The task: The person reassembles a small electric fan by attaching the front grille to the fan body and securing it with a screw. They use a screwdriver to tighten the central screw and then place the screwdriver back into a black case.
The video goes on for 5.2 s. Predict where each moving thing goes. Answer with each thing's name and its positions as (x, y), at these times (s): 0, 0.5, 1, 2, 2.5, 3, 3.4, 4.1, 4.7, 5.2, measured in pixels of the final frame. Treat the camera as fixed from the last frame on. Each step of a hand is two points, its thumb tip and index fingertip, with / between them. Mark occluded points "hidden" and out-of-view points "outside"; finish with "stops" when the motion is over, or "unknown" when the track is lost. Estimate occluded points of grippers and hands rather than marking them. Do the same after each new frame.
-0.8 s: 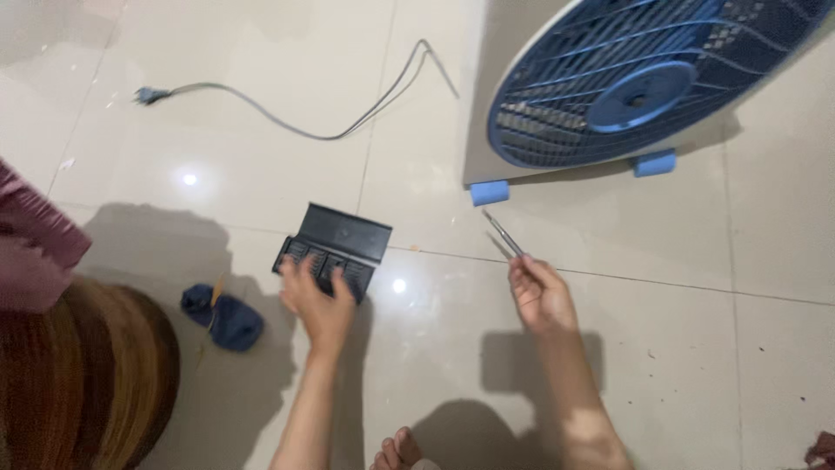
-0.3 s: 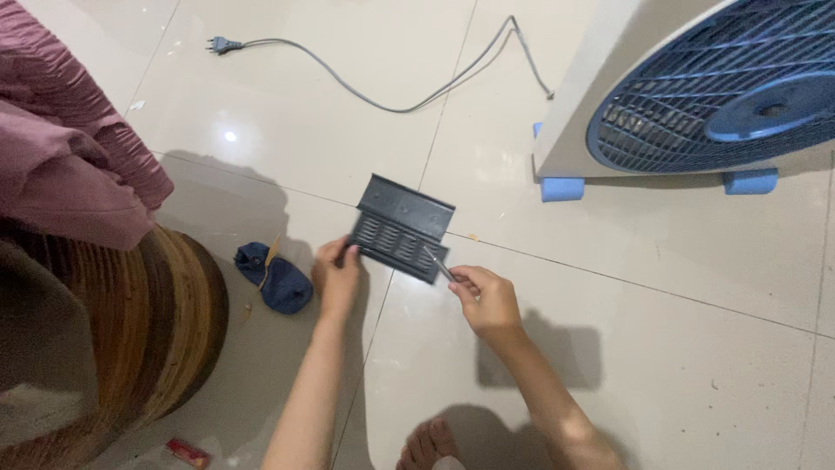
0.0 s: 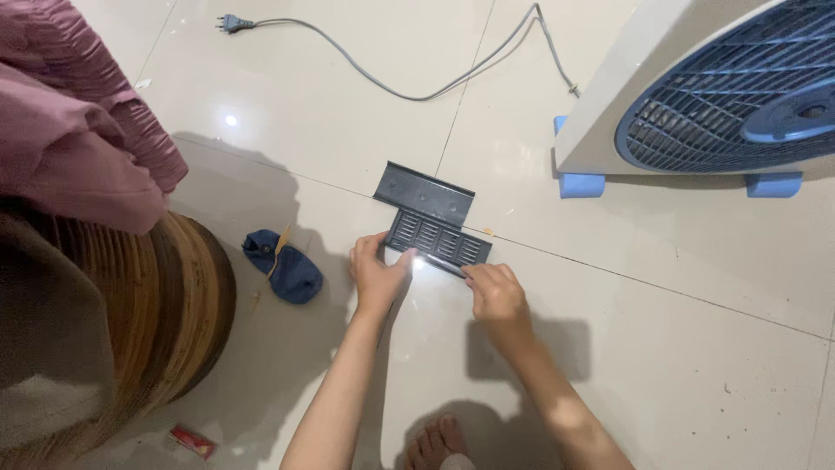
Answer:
slim silver screwdriver: (445, 265) (453, 253) (463, 256) (447, 252) stops
black screwdriver bit tray: (438, 243) (441, 247) (444, 250) (449, 251) (443, 252) (447, 256) (438, 244) (451, 254) (449, 250) (445, 257)
black sliding case lid: (424, 195) (424, 195) (424, 195) (424, 195) (424, 195) (422, 199) (437, 221) (439, 244) (399, 243) (384, 247)
left hand: (413, 254)/(389, 236) (402, 249)/(392, 243) (405, 252)/(394, 246) (408, 250)/(399, 242) (451, 281)/(394, 223) (444, 282)/(419, 226) (440, 264)/(384, 215) (433, 276)/(427, 216) (410, 275)/(413, 226) (392, 277)/(399, 232)
right hand: (469, 281)/(464, 269) (485, 274)/(476, 260) (486, 283)/(474, 265) (465, 284)/(459, 270) (478, 260)/(470, 245) (460, 196)/(458, 194) (484, 233)/(478, 228) (458, 280)/(464, 252) (466, 283)/(479, 235) (474, 289)/(465, 243)

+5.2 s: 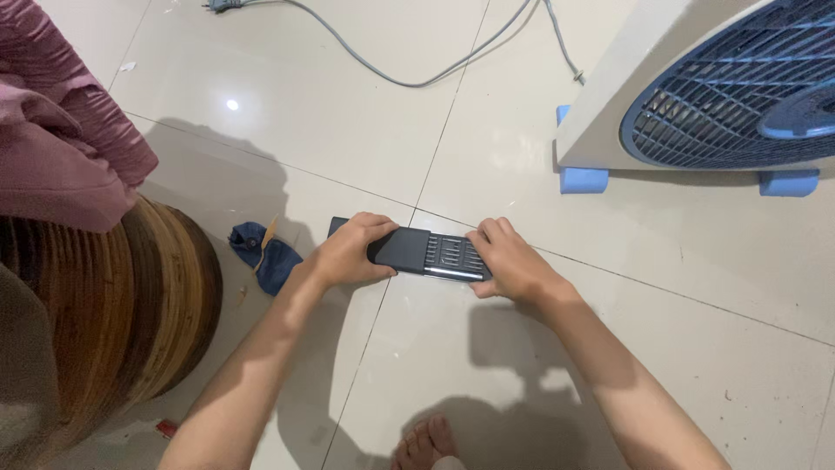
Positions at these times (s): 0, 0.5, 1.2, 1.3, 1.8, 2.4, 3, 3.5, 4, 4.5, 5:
black screwdriver bit tray: (446, 255) (466, 261) (483, 267) (480, 265) (464, 255) (471, 258) (471, 255) (470, 255) (461, 252) hidden hidden
black sliding case lid: (381, 244) (378, 244) (440, 247) (464, 253) (533, 263) (547, 267) (548, 266) (547, 263) (534, 259) (489, 262) (487, 260)
left hand: (390, 275)/(398, 227) (386, 275)/(396, 228) (450, 278)/(464, 231) (477, 284)/(490, 227) (453, 286)/(442, 221) (454, 285)/(443, 225) (458, 283)/(444, 225) (457, 284)/(446, 229) (457, 286)/(441, 224) (480, 309)/(431, 214) (491, 257)/(473, 215)
right hand: (477, 289)/(468, 240) (499, 299)/(491, 240) (489, 305)/(489, 230) (480, 304)/(489, 226) (551, 300)/(547, 246) (565, 304)/(559, 256) (531, 299)/(526, 242) (529, 293)/(525, 243) (518, 291)/(514, 241) (467, 288)/(472, 241) (487, 299)/(480, 226)

